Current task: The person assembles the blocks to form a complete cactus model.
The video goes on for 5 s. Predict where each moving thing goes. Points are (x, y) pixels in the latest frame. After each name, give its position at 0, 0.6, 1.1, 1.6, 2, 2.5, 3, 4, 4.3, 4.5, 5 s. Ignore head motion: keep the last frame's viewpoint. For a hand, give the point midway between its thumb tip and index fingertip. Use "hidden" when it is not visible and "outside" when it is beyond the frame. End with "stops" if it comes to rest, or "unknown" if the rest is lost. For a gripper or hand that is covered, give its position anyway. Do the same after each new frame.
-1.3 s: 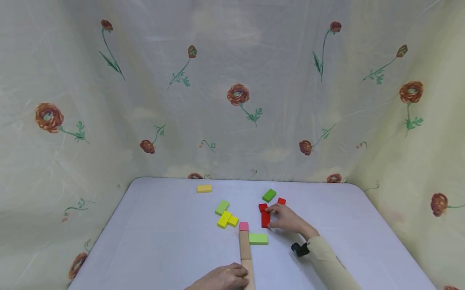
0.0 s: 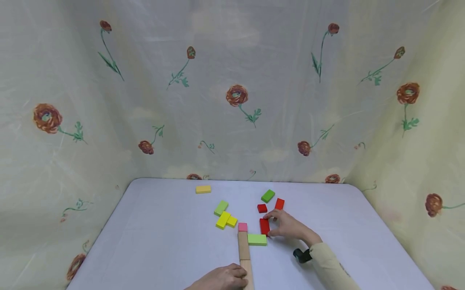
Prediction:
red rectangular block: (280, 204) (280, 204) (279, 205) (279, 206) (280, 205) (279, 206) (272, 210) (263, 210) stops
right hand: (268, 221) (270, 215) (281, 201) (285, 202) (284, 201) (283, 202) (276, 206) (267, 205) stops

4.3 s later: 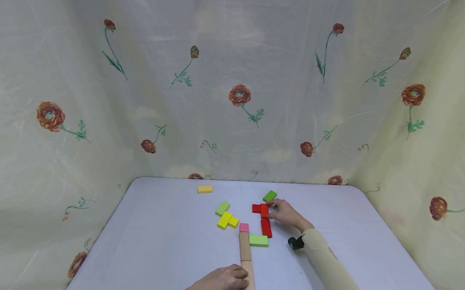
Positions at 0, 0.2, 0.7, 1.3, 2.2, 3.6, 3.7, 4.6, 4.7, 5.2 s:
left hand: (253, 285) (253, 285) (253, 285) (254, 285) (253, 285) (252, 285) (252, 285) (251, 253) (246, 240) (234, 216)
right hand: (269, 205) (269, 205) (269, 206) (269, 207) (270, 205) (268, 215) stops

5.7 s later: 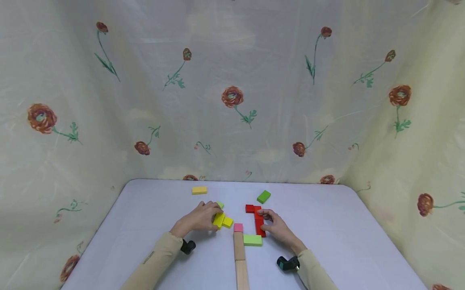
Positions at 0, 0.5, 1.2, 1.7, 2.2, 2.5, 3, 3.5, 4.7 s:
bright yellow rectangular block: (219, 220) (216, 219) (237, 209) (240, 213) (240, 214) stops
left hand: (226, 216) (224, 215) (243, 205) (245, 209) (245, 208) (244, 209) (243, 210) (243, 211) (225, 196)

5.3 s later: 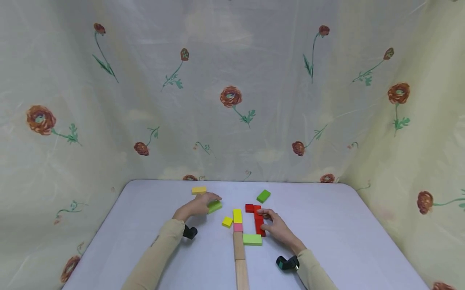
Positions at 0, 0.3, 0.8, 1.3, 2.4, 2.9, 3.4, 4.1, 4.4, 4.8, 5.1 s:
light green rectangular block: (214, 207) (215, 207) (215, 207) (218, 203) (236, 202) stops
left hand: (220, 201) (220, 201) (221, 202) (224, 200) (241, 198) (241, 198) (241, 199) (241, 199) (241, 198) (247, 196) (251, 200)

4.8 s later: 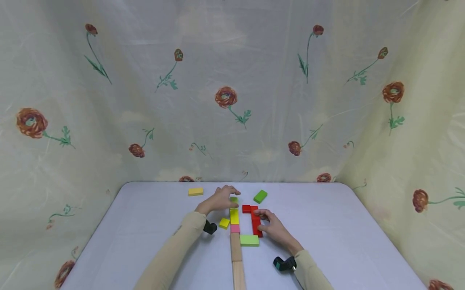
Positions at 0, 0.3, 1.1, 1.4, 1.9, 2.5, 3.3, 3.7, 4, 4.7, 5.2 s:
small red square block: (246, 209) (246, 209) (247, 209) (247, 209) (244, 204) (235, 191) (229, 193) (229, 193) (230, 193) (233, 194) (234, 194)
left hand: (244, 197) (248, 201) (250, 205) (250, 205) (248, 201) (239, 189) (234, 191) (233, 190) (234, 190) stops

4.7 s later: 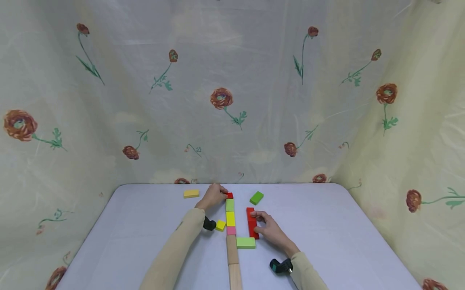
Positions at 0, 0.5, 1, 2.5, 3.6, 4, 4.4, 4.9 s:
pale orange-yellow rectangular block: (191, 193) (191, 193) (191, 193) (191, 193) (191, 194) (193, 204) (198, 220) (209, 238)
left hand: (233, 191) (234, 192) (234, 192) (219, 185) (198, 192) (199, 200) (203, 216) (214, 232)

